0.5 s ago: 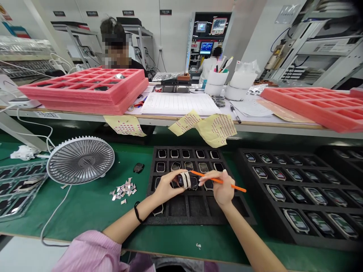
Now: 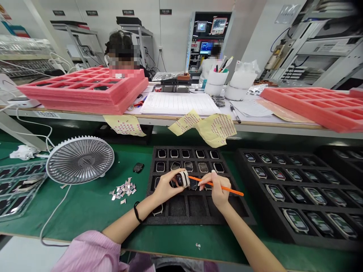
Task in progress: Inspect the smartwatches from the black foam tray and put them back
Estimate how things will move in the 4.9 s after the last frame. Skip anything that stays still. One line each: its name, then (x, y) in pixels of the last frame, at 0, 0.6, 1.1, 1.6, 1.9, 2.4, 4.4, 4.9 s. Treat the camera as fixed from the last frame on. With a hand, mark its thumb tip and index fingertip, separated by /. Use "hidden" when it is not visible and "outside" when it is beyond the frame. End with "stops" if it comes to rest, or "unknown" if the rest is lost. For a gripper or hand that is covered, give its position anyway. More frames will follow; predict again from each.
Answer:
smartwatch with silver case: (181, 180) (181, 179) (182, 180) (179, 200) (198, 208) (197, 210) (197, 210) hidden
orange stick tool: (217, 186) (214, 186) (216, 185) (219, 178) (217, 179) (205, 185) (142, 203) (143, 196)
left hand: (183, 185)/(186, 170) (184, 186)/(186, 170) (181, 187)/(187, 173) (187, 212)/(185, 195) (205, 217)/(206, 199) (192, 227)/(204, 211) unknown
right hand: (213, 173)/(199, 185) (209, 174)/(197, 186) (213, 172)/(199, 184) (216, 165)/(204, 177) (215, 166)/(203, 176) (199, 173)/(192, 181) (141, 187)/(142, 188) (92, 154)/(102, 131)

